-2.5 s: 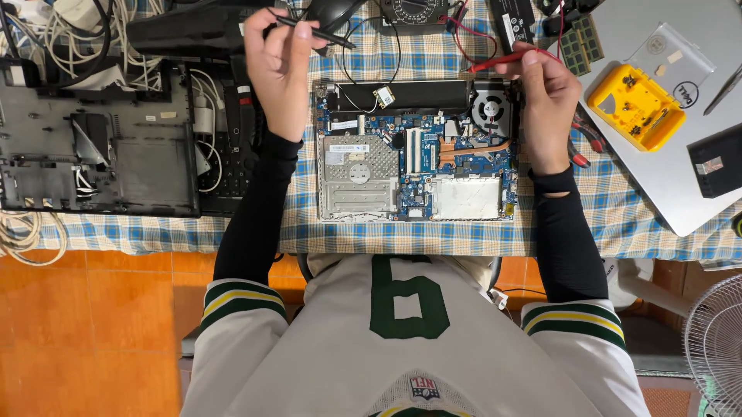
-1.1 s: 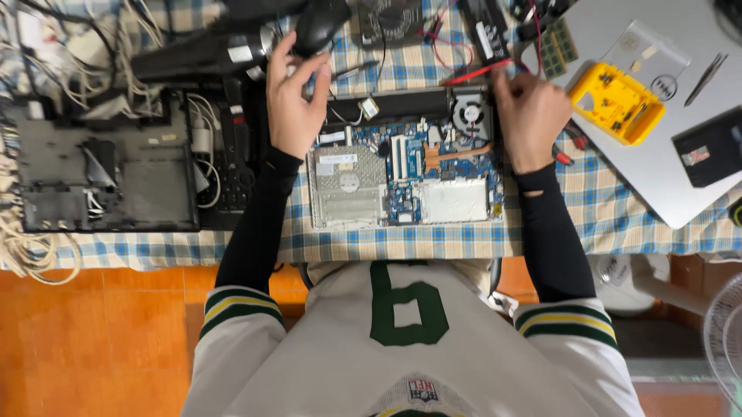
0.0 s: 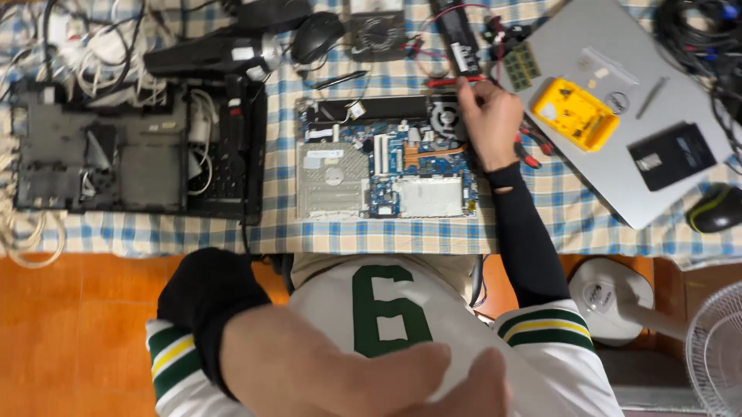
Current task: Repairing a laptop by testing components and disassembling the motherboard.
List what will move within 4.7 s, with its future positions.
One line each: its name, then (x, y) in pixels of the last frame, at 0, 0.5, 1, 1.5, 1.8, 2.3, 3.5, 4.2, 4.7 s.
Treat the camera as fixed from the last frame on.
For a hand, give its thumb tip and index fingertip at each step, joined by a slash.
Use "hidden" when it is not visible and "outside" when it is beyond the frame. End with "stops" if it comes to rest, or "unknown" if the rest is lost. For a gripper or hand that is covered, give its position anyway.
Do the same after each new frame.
black multimeter probe: (341, 79) (341, 79) (341, 79) (341, 79) (341, 79) (336, 60) stops
red multimeter probe: (454, 81) (456, 87) (451, 84) (459, 81) (459, 80) (452, 66) (443, 55) (445, 50) (444, 46)
left hand: (411, 381)/(456, 371) (587, 404)/(611, 382) (443, 308)/(468, 327) (355, 198)/(359, 188) (330, 130)/(334, 120) (347, 79)/(345, 69) (363, 189)/(372, 174) (293, 239)/(305, 222) (280, 258)/(295, 234)
right hand: (462, 79)/(469, 98) (463, 83)/(468, 101) (458, 81)/(464, 104) (465, 77)/(486, 104) (481, 65)/(504, 66) (474, 66)/(484, 69) (469, 73)/(464, 64) (473, 65)/(466, 59) (468, 61)/(463, 53)

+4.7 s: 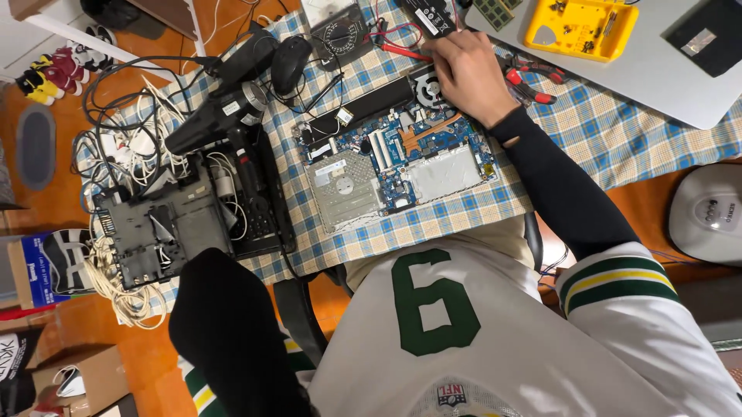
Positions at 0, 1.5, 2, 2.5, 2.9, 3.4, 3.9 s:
red multimeter probe: (406, 52) (383, 70) (375, 71) stops
left hand: (323, 302)/(330, 276) (312, 210)/(300, 197) (286, 208)/(271, 195) (293, 200)/(288, 185) (309, 200)/(313, 190) (313, 199)/(319, 190) (315, 192)/(317, 180)
right hand: (436, 55)/(428, 49) (422, 76)/(412, 69) (421, 81)/(410, 74) (415, 82)/(404, 77) (414, 84)/(403, 79) (414, 84)/(404, 78) (418, 73)/(408, 69)

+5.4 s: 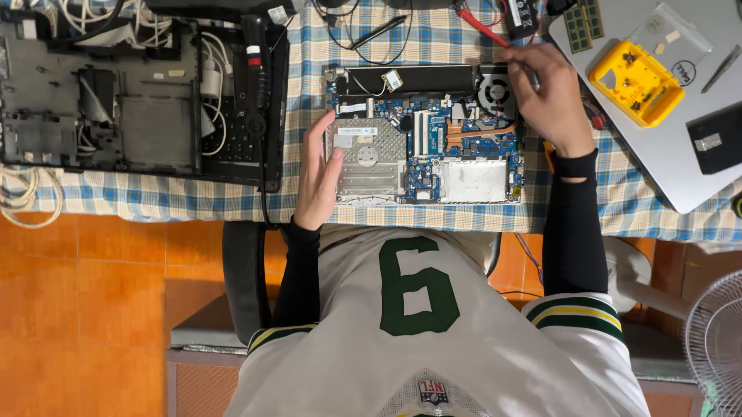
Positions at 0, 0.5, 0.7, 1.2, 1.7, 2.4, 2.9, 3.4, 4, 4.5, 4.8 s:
left hand: (337, 149)/(330, 114) (346, 152)/(341, 120) (341, 153)/(339, 120) (331, 151)/(334, 120) (335, 152)/(336, 121) (399, 196)/(397, 169) (406, 200)/(398, 173) (414, 201)/(400, 170) (421, 192)/(399, 157) (417, 188)/(397, 155) (408, 185)/(398, 153)
right hand: (518, 63)/(509, 52) (544, 138)/(537, 127) (545, 137)/(536, 127) (542, 150)/(532, 135) (531, 156)/(525, 138) (540, 148)/(533, 136) (541, 151)/(534, 140) (536, 157)/(528, 144) (521, 157)/(521, 140) (522, 162)/(522, 141) (523, 173)/(519, 145)

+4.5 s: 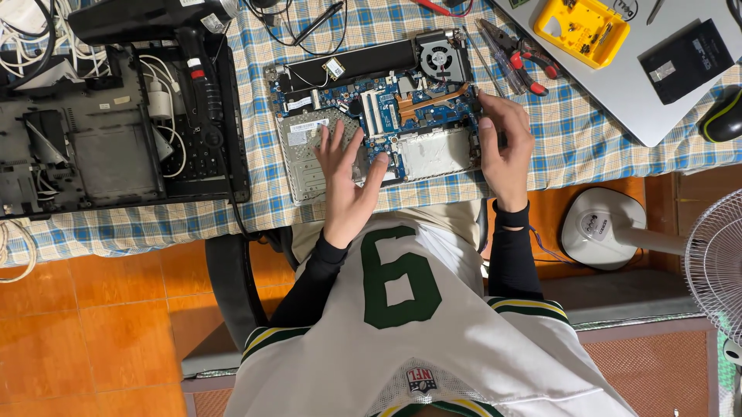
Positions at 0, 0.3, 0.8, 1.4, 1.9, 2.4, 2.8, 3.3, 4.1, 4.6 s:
blue laptop motherboard: (410, 109) (410, 106) (416, 106) (431, 103) (419, 54) (425, 52) (423, 61) (420, 70) (426, 71) (435, 68)
left hand: (386, 162)/(362, 132) (375, 160)/(361, 130) (353, 174)/(360, 132) (358, 172)/(368, 135) (345, 98)/(337, 74) (362, 85)/(345, 88) (365, 92)/(348, 84) (367, 97)/(351, 88) (367, 106)/(348, 88) (384, 109)/(352, 92)
right hand: (485, 121)/(482, 99) (485, 131)/(479, 104) (474, 141)/(485, 98) (499, 102)/(501, 92) (491, 8)/(495, 16) (490, 17)/(484, 9) (489, 34)/(487, 21) (487, 48)/(487, 30) (489, 48)/(491, 28) (495, 46)/(499, 23)

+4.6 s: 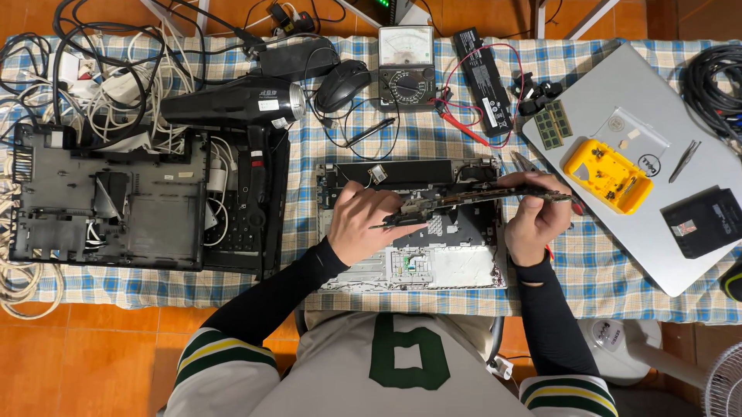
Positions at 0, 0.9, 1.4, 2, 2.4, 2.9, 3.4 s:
blue laptop motherboard: (470, 199) (465, 207) (471, 202) (476, 189) (481, 189) (483, 203) (482, 181)
left hand: (419, 226)/(393, 209) (394, 213)/(412, 202) (398, 216)/(404, 210) (403, 223)/(408, 202) (398, 211)/(399, 200) (395, 213)/(400, 203) (395, 201)/(396, 190)
right hand: (530, 200)/(532, 177) (411, 236)/(435, 227) (430, 228)/(442, 234) (514, 188)/(529, 165) (517, 187)/(521, 176) (519, 200)/(510, 189) (513, 182)/(520, 163)

